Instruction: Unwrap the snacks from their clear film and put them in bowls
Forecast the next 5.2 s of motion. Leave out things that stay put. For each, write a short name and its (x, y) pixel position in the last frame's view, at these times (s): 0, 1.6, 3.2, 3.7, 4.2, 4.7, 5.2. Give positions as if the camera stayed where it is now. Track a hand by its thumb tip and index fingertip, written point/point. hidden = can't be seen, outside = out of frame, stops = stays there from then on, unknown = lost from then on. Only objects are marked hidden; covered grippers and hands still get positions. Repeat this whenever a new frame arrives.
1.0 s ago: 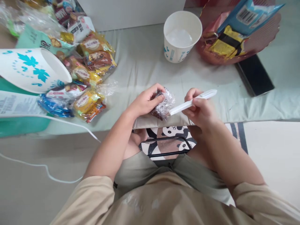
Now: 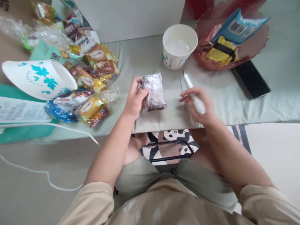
dark brown snack packet: (154, 93) (165, 98) (165, 94) (182, 86) (210, 26) stops
clear plastic film: (154, 89) (155, 88) (154, 87) (151, 91) (158, 90) (160, 107) (166, 96)
left hand: (150, 86)/(147, 79) (135, 90)/(133, 80) (146, 87)/(156, 82) (138, 90)/(143, 86) (137, 84)/(139, 84) (141, 100)/(143, 102) (149, 78)/(147, 82)
right hand: (189, 98)/(187, 94) (196, 94)/(192, 98) (166, 101)/(166, 85) (178, 89)/(180, 84) outside (167, 91)/(168, 82) (194, 83)/(189, 90)

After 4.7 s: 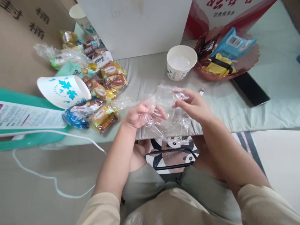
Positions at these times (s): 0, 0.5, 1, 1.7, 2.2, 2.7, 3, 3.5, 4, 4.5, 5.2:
clear plastic film: (166, 116) (171, 106) (169, 107) (173, 102) (173, 102) (166, 105) (163, 105) (165, 111) (160, 120) (158, 123) (160, 127)
left hand: (150, 109)/(151, 111) (156, 90)/(154, 93) (158, 101)/(155, 91) (149, 95)/(148, 96) (145, 94)/(140, 86) (146, 98)/(142, 94) (143, 96)/(141, 92) (146, 97)/(141, 93) (151, 118)/(144, 99) (145, 108)/(149, 108) (147, 117)/(142, 114)
right hand: (173, 101)/(172, 93) (197, 93)/(192, 100) (189, 106)/(184, 98) (203, 94)/(205, 97) (211, 94)/(210, 91) (192, 112)/(194, 111) (193, 118)/(187, 120) (195, 115)/(178, 115) (170, 120)/(169, 103) (160, 142)/(150, 122) (173, 120)/(175, 120)

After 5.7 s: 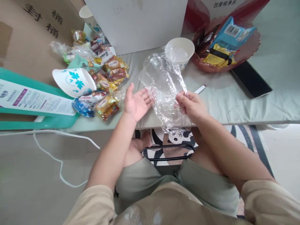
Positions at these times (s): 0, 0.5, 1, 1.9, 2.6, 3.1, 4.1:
clear plastic film: (165, 89) (161, 90) (166, 96) (167, 108) (171, 90) (178, 83) (179, 91)
left hand: (132, 79)/(148, 89) (160, 98)/(161, 99) (157, 97)/(148, 81) (154, 92)/(150, 94) (160, 94)/(154, 97) (154, 87)/(146, 93) (166, 91)/(159, 95)
right hand: (173, 95)/(177, 102) (171, 96)/(174, 100) (179, 92)/(184, 82) (176, 96)/(180, 87) (174, 96)/(179, 98) (185, 89)/(187, 92) (186, 91)/(189, 92)

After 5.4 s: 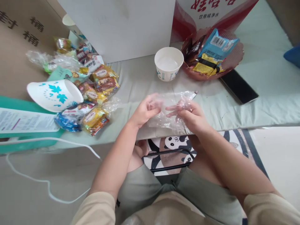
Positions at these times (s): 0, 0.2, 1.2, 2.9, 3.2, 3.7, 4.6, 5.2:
clear plastic film: (171, 111) (170, 105) (167, 103) hidden (169, 64) stops
taped yellow and orange snack bundle: (96, 121) (96, 121) (96, 121) hidden hidden (90, 122) (152, 107) (161, 99)
clear plastic film: (107, 110) (107, 110) (107, 110) hidden hidden (115, 110) (148, 104) (159, 96)
left hand: (163, 111)/(161, 96) (160, 105)/(156, 102) (154, 107)/(152, 99) (172, 63)/(174, 56) (163, 42)/(166, 44) (119, 112)/(107, 95) (141, 98)/(143, 89) (161, 107)/(158, 92)
right hand: (176, 111)/(178, 109) (176, 108)/(176, 107) (177, 103)/(179, 96) (184, 90)/(181, 93) (182, 92)/(180, 94) (171, 94)/(172, 96) (160, 113)/(158, 104) (159, 106)/(164, 99)

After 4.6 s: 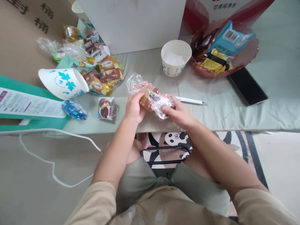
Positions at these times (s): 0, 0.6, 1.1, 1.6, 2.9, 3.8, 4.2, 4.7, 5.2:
white utility knife: (189, 101) (189, 101) (183, 100) (194, 87) (167, 101) (202, 92) stops
taped yellow and orange snack bundle: (154, 101) (163, 93) (153, 92) (158, 91) (146, 87) (162, 99) (166, 99) (167, 103) (166, 105)
clear plastic film: (150, 97) (161, 89) (155, 92) (160, 89) (146, 84) (164, 98) (162, 97) (163, 100) (159, 100)
left hand: (143, 91)/(147, 82) (163, 101)/(161, 86) (154, 94)/(156, 89) (159, 95)/(158, 90) (139, 89)/(139, 85) (151, 98)/(152, 93) (145, 93)/(145, 94) (152, 106)/(152, 103) (155, 112)/(152, 113)
right hand: (161, 107)/(160, 98) (161, 100)/(166, 94) (182, 102)/(180, 99) (195, 97)/(186, 94) (169, 103)/(167, 111) (169, 104)/(169, 90) (183, 95)/(180, 94) (182, 102)/(181, 96) (172, 119)/(176, 121)

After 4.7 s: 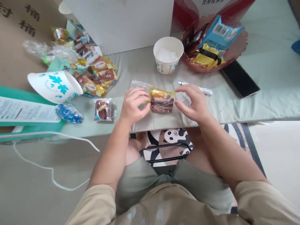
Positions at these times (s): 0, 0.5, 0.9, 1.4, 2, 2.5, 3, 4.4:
taped yellow and orange snack bundle: (162, 101) (162, 103) (162, 104) (160, 106) (171, 94) (267, 21) outside (234, 42)
clear plastic film: (157, 97) (154, 99) (154, 104) (153, 101) (146, 94) (152, 88) (158, 90) (159, 110)
left hand: (148, 104)/(148, 102) (152, 111)/(149, 112) (145, 108)/(140, 116) (144, 109)/(140, 113) (130, 89)/(131, 93) (129, 83)/(129, 92) (129, 84)/(128, 86) (142, 94)/(138, 86)
right hand: (177, 99)/(176, 93) (168, 116)/(172, 118) (167, 122)/(171, 123) (168, 105)/(168, 99) (163, 105)/(172, 82) (245, 32)/(249, 19) (258, 2)/(256, 6) (183, 83)/(184, 84)

